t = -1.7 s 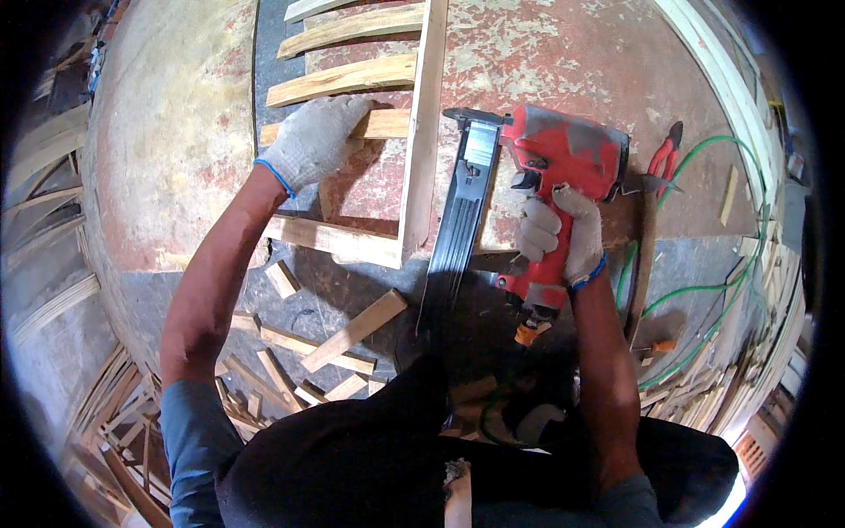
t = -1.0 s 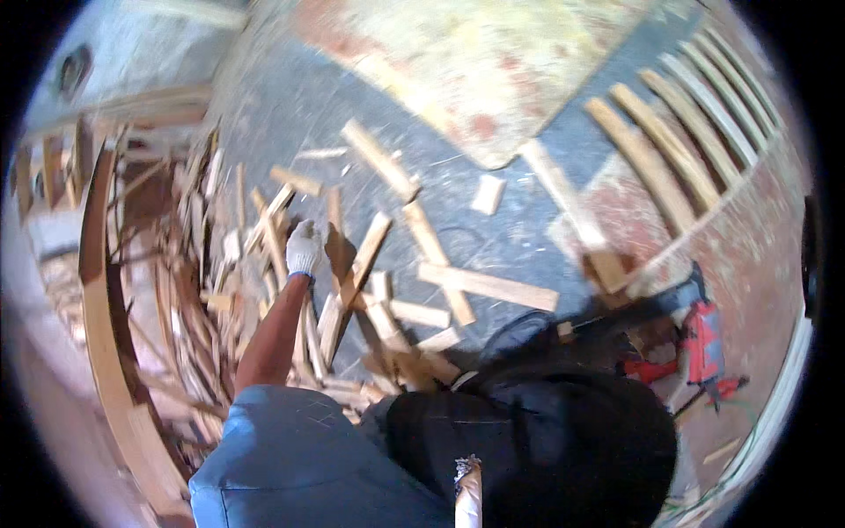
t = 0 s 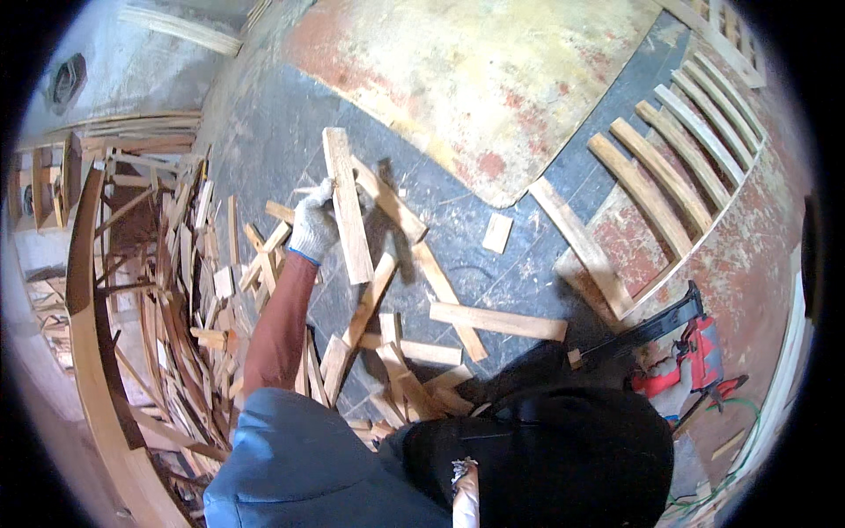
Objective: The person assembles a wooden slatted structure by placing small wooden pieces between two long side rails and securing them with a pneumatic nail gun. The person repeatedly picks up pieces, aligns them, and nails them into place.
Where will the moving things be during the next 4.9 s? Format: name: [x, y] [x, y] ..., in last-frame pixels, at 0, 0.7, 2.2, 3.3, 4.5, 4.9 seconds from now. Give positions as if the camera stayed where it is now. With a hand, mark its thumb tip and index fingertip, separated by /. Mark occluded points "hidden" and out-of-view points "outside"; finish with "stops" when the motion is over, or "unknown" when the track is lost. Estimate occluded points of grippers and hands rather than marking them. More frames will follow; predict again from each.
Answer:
red pneumatic nail gun: [687, 356] [710, 373] [720, 374] [718, 379] [720, 386] [752, 403]
short brown wooden slat: [347, 205] [648, 223] [635, 231] [631, 228] [622, 224] [640, 234]
left hand: [326, 182]/[345, 174] [616, 230]/[643, 209] [606, 239]/[632, 221] [607, 238]/[632, 223] [606, 237]/[630, 222] [634, 284]/[646, 254]
right hand: [688, 359]/[677, 356] [679, 372]/[673, 377] [667, 382]/[648, 396] [661, 382]/[645, 399] [663, 387]/[648, 402] [730, 403]/[718, 414]

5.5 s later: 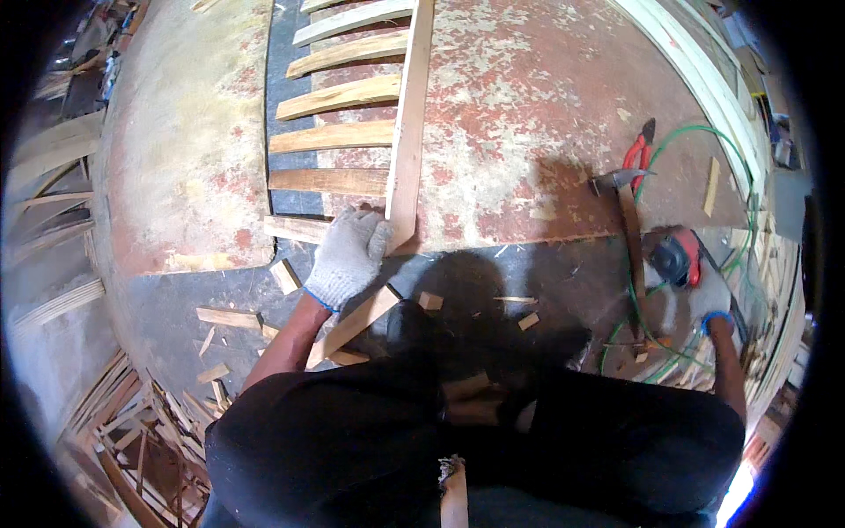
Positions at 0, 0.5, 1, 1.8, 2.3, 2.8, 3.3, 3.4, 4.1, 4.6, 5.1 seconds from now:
red pneumatic nail gun: [684, 261] [675, 268] [675, 278] stops
wooden rail with attached slats: [370, 92] [378, 55] [359, 38] outside outside outside outside outside [321, 89] [341, 94] [354, 96]
short brown wooden slat: [327, 181] [326, 184] hidden hidden [461, 62] [481, 55] [476, 68] [466, 69] [409, 149] [448, 149] [507, 141]
wooden-handled hammer: [630, 224] [630, 224] [622, 208] [720, 111] hidden hidden [635, 236] [615, 252] [623, 257] stops
left hand: [386, 226]/[377, 229] [407, 108]/[376, 107] [385, 79]/[386, 90] outside outside outside outside outside [267, 139]/[288, 125] [336, 163]/[342, 159] [390, 193]/[394, 179]
right hand: [693, 284]/[700, 260] [661, 290]/[670, 291] [609, 255]/[634, 227] [690, 177]/[697, 172] [714, 179]/[723, 177] [738, 184]/[754, 156] [630, 299]/[631, 297] [614, 300]/[614, 299] [602, 284]/[607, 273] [519, 244]/[509, 246] [563, 212]/[570, 186]

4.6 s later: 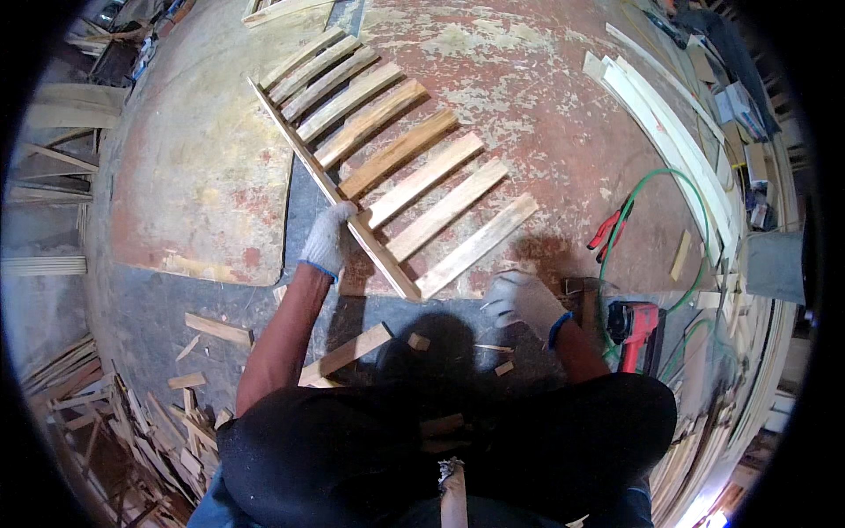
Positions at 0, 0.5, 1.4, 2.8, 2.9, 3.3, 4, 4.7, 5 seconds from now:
wooden rail with attached slats: [363, 145] [378, 150] [475, 150] [412, 125] [389, 145] [419, 146] [462, 150] stops
short brown wooden slat: [449, 210] [502, 209] [463, 254] hidden hidden hidden hidden hidden hidden
left hand: [351, 206]/[356, 204] [394, 241]/[399, 229] [404, 168]/[391, 147] [291, 127]/[316, 104] [272, 141]/[297, 118] [295, 135]/[316, 84] [342, 130]/[359, 72] [595, 185]/[596, 168] [607, 194]/[605, 171]
right hand: [501, 296]/[492, 297] [541, 270]/[548, 250] [468, 328]/[456, 304] [531, 246]/[519, 252] [541, 242]/[528, 249] [568, 245]/[553, 256] [579, 256]/[569, 261] [659, 221]/[660, 222] [677, 172]/[685, 176]

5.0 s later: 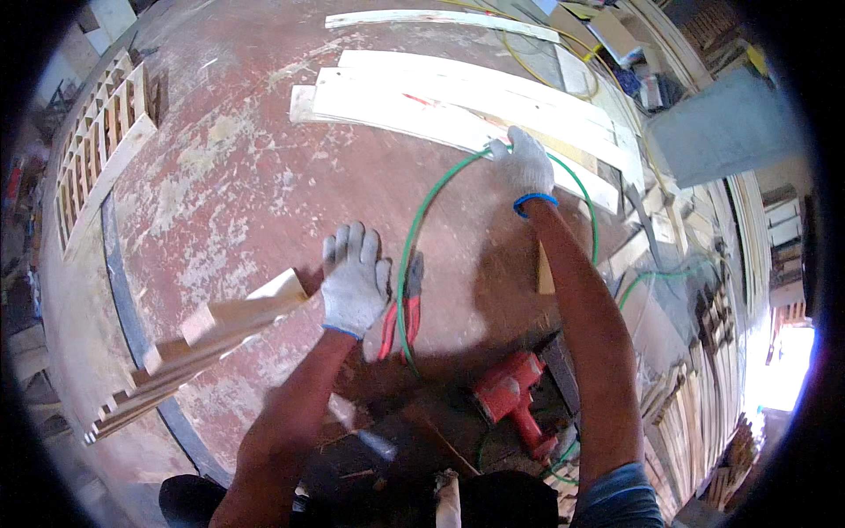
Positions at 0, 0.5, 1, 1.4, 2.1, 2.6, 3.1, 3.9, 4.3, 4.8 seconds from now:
long pale wooden plank: [475, 103] [475, 103] [454, 96] [472, 102] [478, 50] [508, 131] [559, 130] [544, 128] [529, 163] [506, 156]
narrow pale plank with reddish knots: [442, 18] [442, 18] [442, 18] [442, 18] [442, 18] [442, 18] [442, 18] [448, 22] [428, 67] [428, 75]
yellow cord: [554, 79] [554, 79] [554, 79] [554, 79] [554, 79] [554, 79] [554, 79] [545, 24] [512, 125] [491, 134]
right hand: [493, 142]/[512, 133] [464, 91]/[480, 90] [452, 100]/[468, 91] [444, 107]/[464, 95] [512, 95]/[529, 90] [540, 230]/[548, 238] [583, 211]/[584, 223] [568, 218]/[559, 226] [592, 273]/[589, 284] [558, 173]/[569, 170]

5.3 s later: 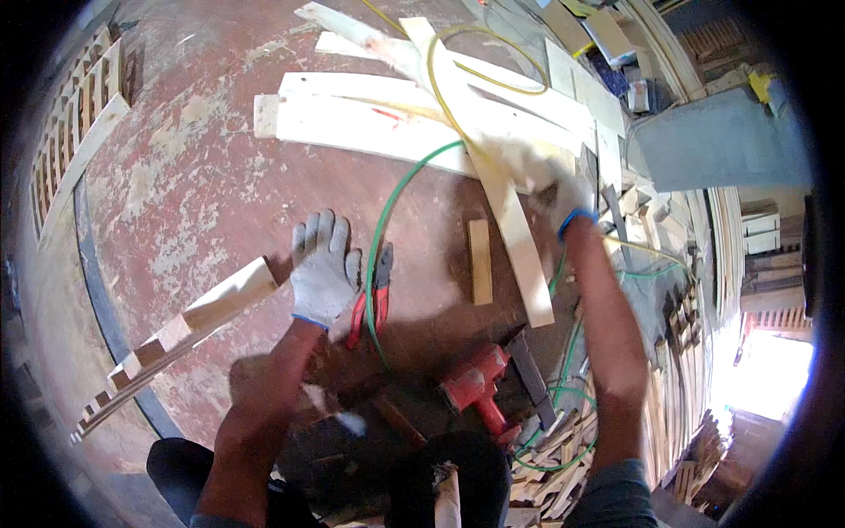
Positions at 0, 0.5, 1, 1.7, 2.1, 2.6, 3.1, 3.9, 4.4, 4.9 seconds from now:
long pale wooden plank: [486, 158] [486, 158] [473, 151] [459, 235] [169, 287] [168, 449] [178, 446] [143, 444] [175, 458] [154, 439]
narrow pale plank with reddish knots: [416, 69] [395, 118] stops
yellow cord: [462, 132] [478, 174] [487, 67] stops
left hand: [354, 255]/[341, 222] [352, 253]/[339, 220] [348, 253]/[335, 221] [353, 253]/[346, 226] [237, 382]/[305, 312] [144, 469]/[148, 448] [160, 470]/[161, 456] [152, 476]/[121, 451] [194, 473]/[178, 457] [172, 476]/[152, 460]
right hand: [559, 150]/[552, 152] [516, 263]/[521, 253] [503, 191]/[526, 188] [502, 324]/[498, 321] [413, 397]/[428, 390] [249, 480]/[239, 470] [250, 467]/[236, 453] [265, 456]/[239, 426] [313, 434]/[281, 413] [302, 403]/[277, 365]

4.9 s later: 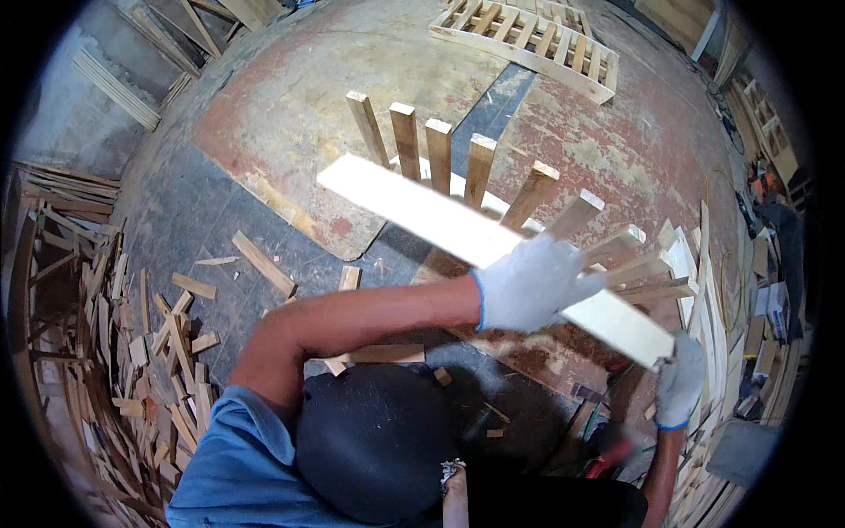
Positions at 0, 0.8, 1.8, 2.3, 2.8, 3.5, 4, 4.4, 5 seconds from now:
wooden rail with attached slats: [508, 191] [508, 191] [546, 231] [558, 240] [565, 236] [558, 229] [577, 244] stops
long pale wooden plank: [502, 251] [594, 193] [563, 239] [571, 254] [594, 216] [588, 194] [651, 162] [620, 177] [614, 210]
left hand: [562, 296]/[587, 275] [558, 194]/[585, 159] [639, 233]/[638, 218] [633, 259]/[635, 233] [634, 258]/[631, 233] [632, 253]/[629, 228] [660, 239]/[688, 215] [633, 222]/[670, 199] [643, 251]/[667, 217]
right hand: [668, 359]/[679, 336] [708, 290]/[711, 283] [661, 290]/[648, 291] [610, 278]/[610, 270] [634, 240]/[634, 228] [679, 231]/[670, 232] [723, 292]/[720, 289] [714, 272]/[705, 269] [694, 268]/[684, 261]

